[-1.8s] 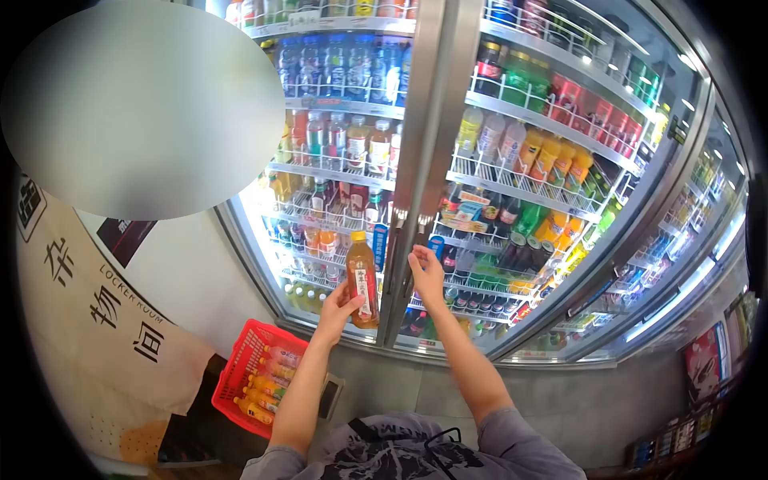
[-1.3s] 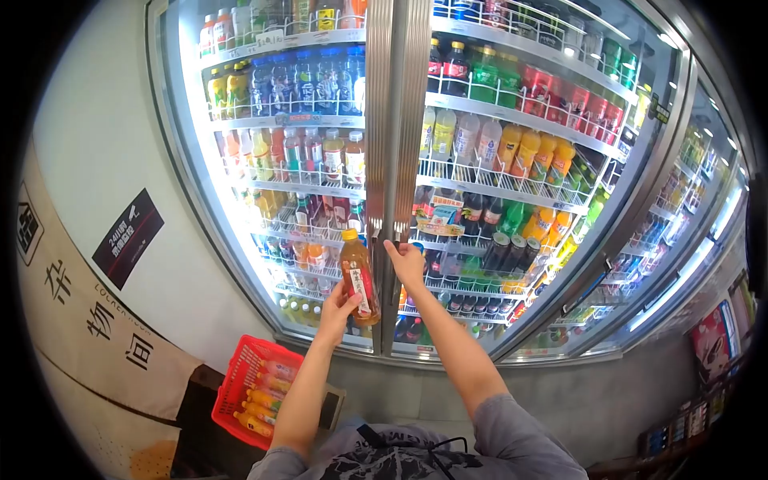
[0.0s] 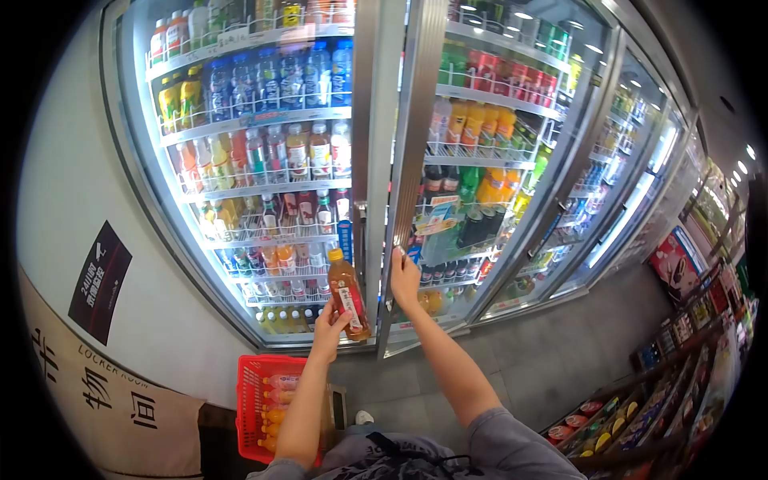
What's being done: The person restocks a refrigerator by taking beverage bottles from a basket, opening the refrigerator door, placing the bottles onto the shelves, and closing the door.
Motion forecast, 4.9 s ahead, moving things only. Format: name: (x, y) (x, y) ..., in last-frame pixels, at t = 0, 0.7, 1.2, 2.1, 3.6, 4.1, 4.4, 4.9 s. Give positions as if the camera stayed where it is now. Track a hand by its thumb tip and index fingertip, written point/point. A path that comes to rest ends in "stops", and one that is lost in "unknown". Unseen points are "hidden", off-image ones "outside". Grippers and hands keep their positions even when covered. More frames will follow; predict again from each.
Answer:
amber tea bottle with yellow cap: (347, 296) (482, 378) (528, 377) (471, 248) (525, 277) (537, 179) (541, 140) (539, 123)
glass refrigerator door with metal frame: (486, 174) (544, 238) (596, 263) (607, 236) stops
left hand: (349, 312)/(342, 295) (477, 397)/(470, 369) (521, 395)/(517, 368) (465, 256)/(460, 245) (522, 287)/(511, 276) (533, 189)/(525, 177) (534, 151)/(531, 136) (533, 132)/(535, 118)
right hand: (396, 251)/(396, 261) (552, 375)/(537, 379) (585, 396)/(595, 387) (480, 246)/(483, 232) (534, 279)/(531, 263) (545, 184)/(548, 168) (547, 146)/(553, 132) (545, 132)/(551, 120)

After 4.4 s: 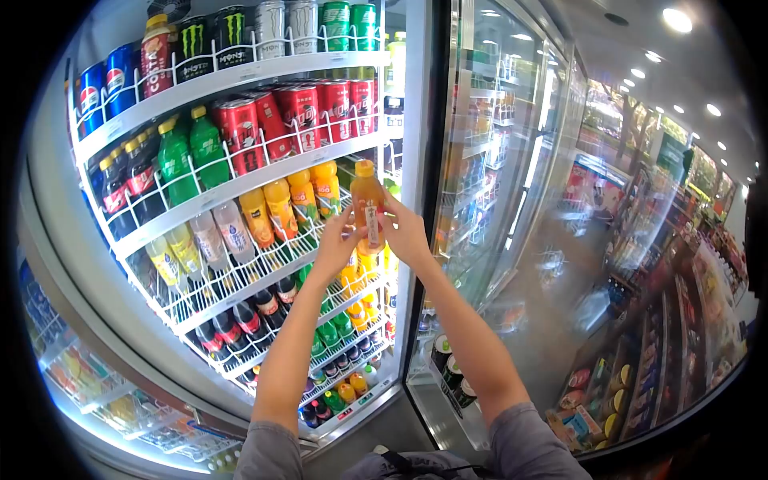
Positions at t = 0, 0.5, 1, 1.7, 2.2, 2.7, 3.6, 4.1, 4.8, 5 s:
amber tea bottle with yellow cap: (368, 208) (364, 169) (368, 163) (361, 181) (360, 183) stops
left hand: (364, 230)/(353, 204) (360, 188)/(356, 164) (361, 182)/(356, 168) (356, 186)/(350, 186) (357, 202)/(347, 184) (346, 231)/(341, 212) (253, 467)/(243, 452) outside unknown
right hand: (381, 216)/(384, 186) (377, 181)/(380, 156) (373, 177)/(376, 165) (364, 201)/(367, 182) (362, 204)/(373, 178) (367, 223)/(372, 205) (301, 430)/(287, 401) outside/(179, 476) unknown

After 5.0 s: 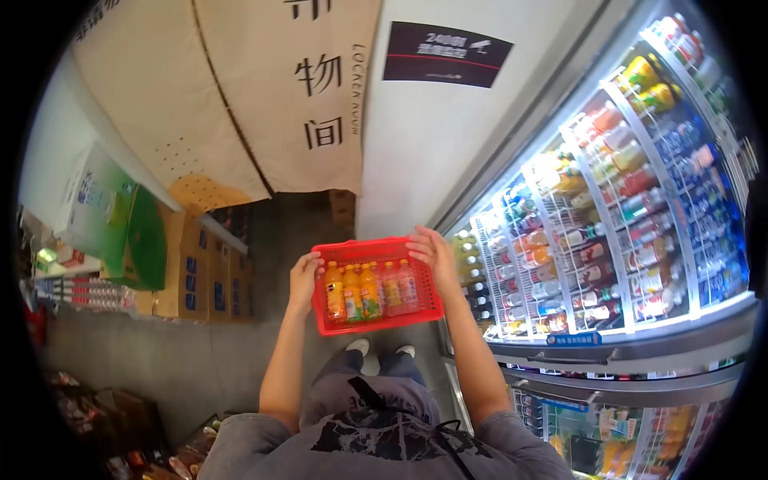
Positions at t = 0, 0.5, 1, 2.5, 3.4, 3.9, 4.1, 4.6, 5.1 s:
glass refrigerator door with metal frame: (618, 434) (618, 434) (618, 434) (618, 434) (618, 434) (618, 434) (618, 434) (630, 440) (626, 449)
orange juice bottle with black logo: (335, 294) (335, 294) (333, 287) (417, 285) (557, 411) (558, 413) (561, 399) (553, 363) (539, 366)
left hand: (315, 260)/(321, 254) (333, 306)/(328, 296) (341, 312)/(338, 307) (404, 295)/(408, 282) (560, 409)/(566, 396) (565, 407)/(566, 401) (569, 393)/(569, 386) (560, 356)/(562, 350) (547, 360)/(550, 354)
right hand: (437, 232)/(419, 228) (358, 278)/(354, 278) (335, 265)/(338, 257) (430, 265)/(436, 254) (567, 414)/(581, 398) (565, 420)/(574, 408) (589, 408)/(595, 403) (605, 364)/(595, 380) (597, 383)/(578, 394)

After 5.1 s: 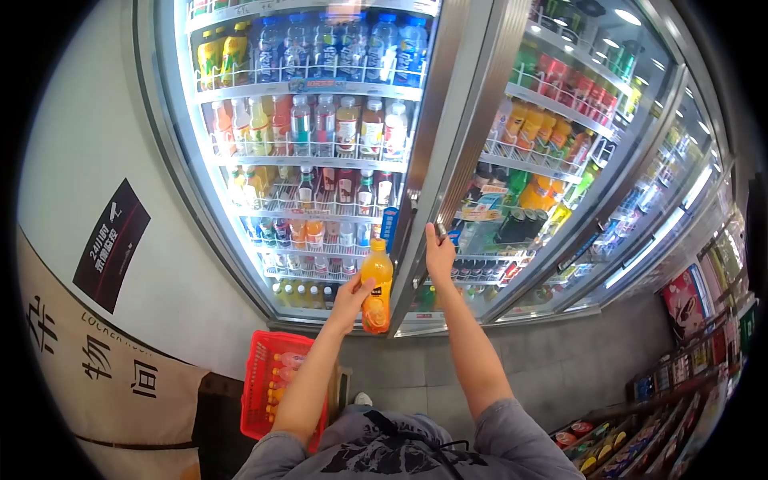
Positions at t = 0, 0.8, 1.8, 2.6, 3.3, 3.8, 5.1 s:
glass refrigerator door with metal frame: (534, 182) (582, 269) (634, 286) stops
orange juice bottle with black logo: (376, 288) (499, 384) (551, 323) (557, 159) (531, 128) (522, 126) (518, 130)
left hand: (371, 281)/(373, 272) (505, 386)/(504, 369) (559, 317)/(555, 305) (560, 155)/(554, 142) (527, 129)/(524, 116) (523, 129)/(516, 123) (526, 195)/(523, 180)
right hand: (426, 226)/(434, 245) (572, 396)/(560, 394) (561, 326)/(568, 311) (566, 161)/(572, 150) (538, 132)/(545, 123) (524, 138)/(530, 135) (553, 205)/(557, 195)

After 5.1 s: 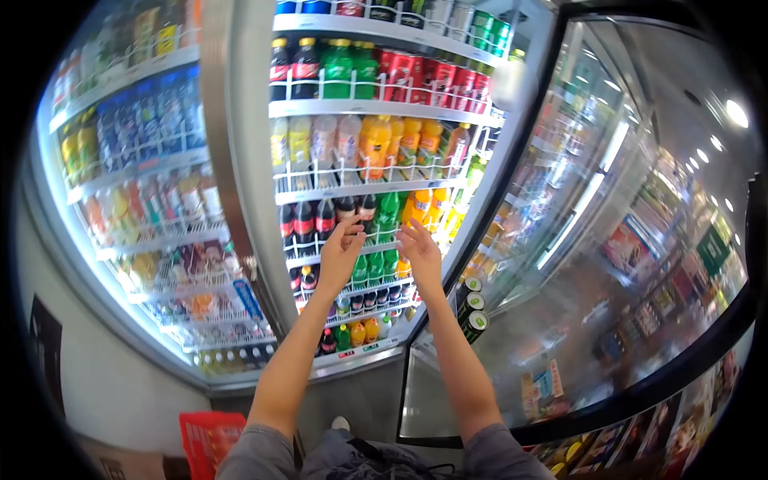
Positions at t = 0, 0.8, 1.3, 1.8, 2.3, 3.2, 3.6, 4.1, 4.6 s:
Qoo orange drink bottle: hidden (237, 468) (237, 468) (237, 468) (234, 468) (216, 470) (190, 457) (186, 413) (260, 378)
left hand: (363, 237)/(359, 219) (163, 439)/(160, 429) (152, 460)/(150, 453) outside outside (224, 478)/(226, 476) (201, 470)/(197, 464) (196, 433)/(183, 418) (274, 403)/(254, 380)
right hand: (404, 239)/(412, 221) (230, 382)/(223, 365) (157, 408)/(153, 399) (187, 457)/(186, 456) (245, 475)/(238, 461) (223, 475)/(221, 467) (200, 466)/(192, 452) (202, 426)/(193, 405) (278, 398)/(273, 371)

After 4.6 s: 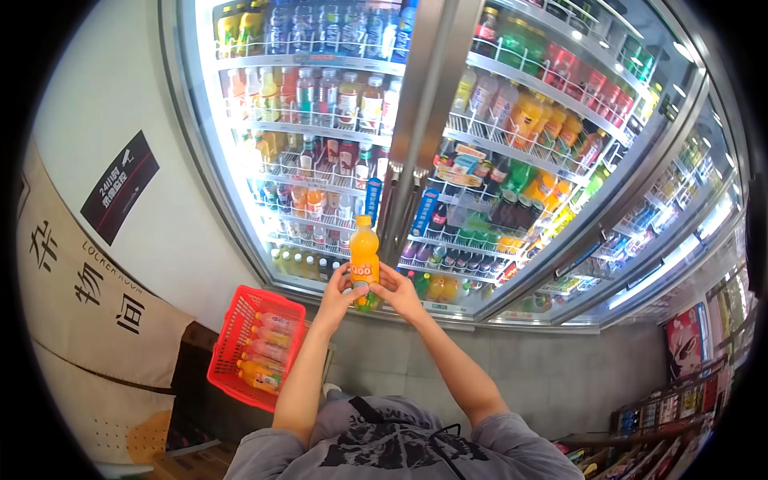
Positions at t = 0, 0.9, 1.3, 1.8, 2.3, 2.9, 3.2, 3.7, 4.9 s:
glass refrigerator door with metal frame: (528, 170) (532, 167) (540, 174) (539, 179) (542, 208) (592, 277) (613, 296) (635, 302) (635, 302)
Qoo orange drink bottle: (364, 263) (347, 224) (343, 237) (353, 236) (384, 267) (484, 378) (535, 397) (568, 318) (579, 134)
left hand: (366, 289)/(354, 264) (348, 251)/(339, 224) (341, 265)/(338, 238) (348, 262)/(347, 235) (375, 300)/(376, 264) (459, 407)/(474, 366) (509, 423)/(525, 386) (547, 343)/(557, 308) (570, 152)/(568, 126)
right hand: (372, 286)/(377, 262) (397, 187)/(419, 188) (393, 184)/(410, 194) (393, 195)/(409, 211) (438, 280)/(430, 290) (534, 415)/(528, 408) (570, 456)/(577, 449) (568, 330)/(581, 319) (578, 140)/(588, 136)

